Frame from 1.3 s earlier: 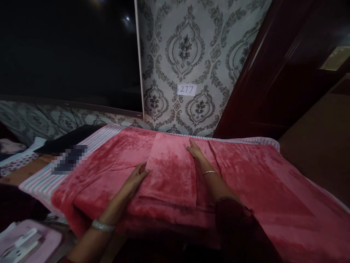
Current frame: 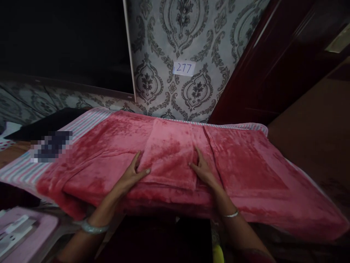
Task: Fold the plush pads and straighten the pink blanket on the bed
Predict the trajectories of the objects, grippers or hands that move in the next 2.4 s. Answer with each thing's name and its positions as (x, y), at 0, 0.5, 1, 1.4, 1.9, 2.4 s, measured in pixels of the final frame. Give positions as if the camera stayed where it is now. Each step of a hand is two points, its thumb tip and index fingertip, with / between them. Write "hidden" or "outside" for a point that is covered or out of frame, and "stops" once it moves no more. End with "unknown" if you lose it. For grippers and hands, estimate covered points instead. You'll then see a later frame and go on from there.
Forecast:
left hand: (152, 168)/(141, 150) (153, 173)/(142, 152) (151, 173)/(140, 152) (151, 176)/(141, 155) (152, 178)/(144, 156) (153, 181)/(153, 162)

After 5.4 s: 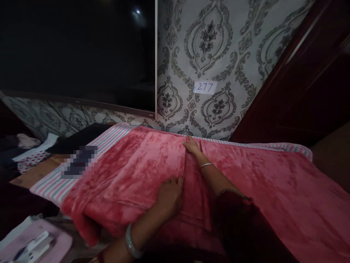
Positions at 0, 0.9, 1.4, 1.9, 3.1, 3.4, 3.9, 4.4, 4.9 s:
pink plush pad: (153, 168) (158, 167) (162, 164) (159, 165) (163, 169) stops
left hand: (174, 193)/(179, 184) (179, 223)/(178, 207) (172, 197)/(176, 195) (182, 208)/(185, 199) (169, 159)/(172, 157) (167, 143)/(164, 137) (162, 141)/(156, 136) (152, 140)/(149, 136) (183, 145)/(182, 141)
right hand: (183, 143)/(184, 134) (185, 143)/(186, 145) unknown

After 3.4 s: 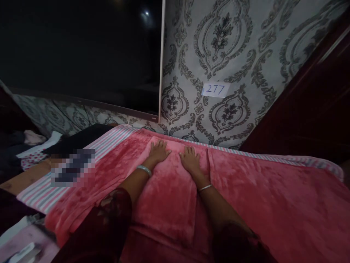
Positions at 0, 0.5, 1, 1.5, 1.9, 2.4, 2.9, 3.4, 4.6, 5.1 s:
left hand: (170, 150)/(167, 142) (165, 146)/(159, 141) (154, 145)/(151, 140) (188, 153)/(187, 148) (163, 145)/(162, 140) (156, 148)/(152, 141) (175, 181)/(172, 166) (132, 175)/(133, 166) (128, 190)/(129, 176) (208, 180)/(202, 168)
right hand: (181, 152)/(185, 147) (180, 153)/(185, 148) (180, 153)/(185, 148) (182, 154)/(184, 147) (181, 154)/(185, 147) (182, 153)/(185, 148) (180, 177)/(183, 165) (180, 177)/(183, 165) (159, 203)/(165, 181) (256, 211)/(248, 193)

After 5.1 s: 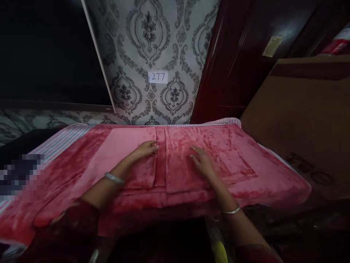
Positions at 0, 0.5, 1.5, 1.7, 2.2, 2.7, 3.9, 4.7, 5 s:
left hand: (160, 147)/(158, 142) (171, 140)/(167, 127) (170, 139)/(167, 129) (169, 134)/(164, 128) (167, 137)/(168, 129) (167, 137)/(168, 129) (178, 161)/(178, 157) (180, 173)/(181, 164) (178, 171)/(175, 159)
right hand: (191, 155)/(188, 148) (180, 146)/(179, 138) (196, 141)/(196, 135) (180, 133)/(179, 128) (176, 134)/(175, 130) (195, 131)/(197, 129) (195, 162)/(195, 153) (225, 167)/(225, 162) (226, 167)/(225, 163)

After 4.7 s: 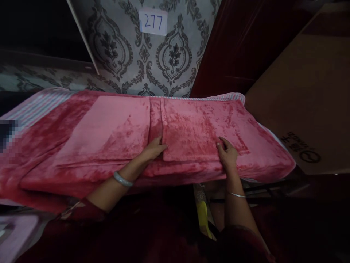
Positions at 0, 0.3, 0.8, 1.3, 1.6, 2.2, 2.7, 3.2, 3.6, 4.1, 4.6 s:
left hand: (171, 146)/(173, 137) (169, 144)/(167, 132) (170, 151)/(171, 137) (169, 152)/(171, 143) (166, 154)/(169, 146) (166, 150)/(164, 139) (165, 152)/(164, 139) (165, 146)/(166, 141) (162, 100)/(159, 103) (166, 98)/(165, 97) (164, 98)/(161, 100)
right hand: (218, 143)/(218, 138) (219, 142)/(218, 138) (195, 154)/(197, 141) (197, 134)/(195, 129) (171, 153)/(168, 143) (172, 153)/(170, 141) (174, 152)/(169, 149) (177, 155)/(167, 147) (177, 155)/(166, 147) stops

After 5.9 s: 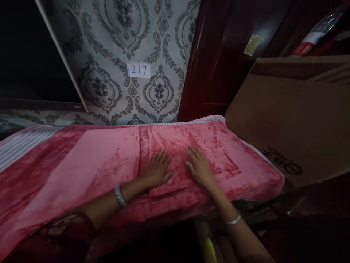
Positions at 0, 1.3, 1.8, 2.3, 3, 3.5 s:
left hand: (172, 174)/(171, 158) (174, 161)/(170, 147) (173, 151)/(170, 141) (167, 139)/(160, 132) (168, 138)/(161, 131) (172, 154)/(167, 143)
right hand: (184, 164)/(183, 154) (177, 134)/(178, 129) (176, 134)/(178, 130) (177, 134)/(179, 130) (178, 133)/(179, 129) (175, 149)/(175, 142)

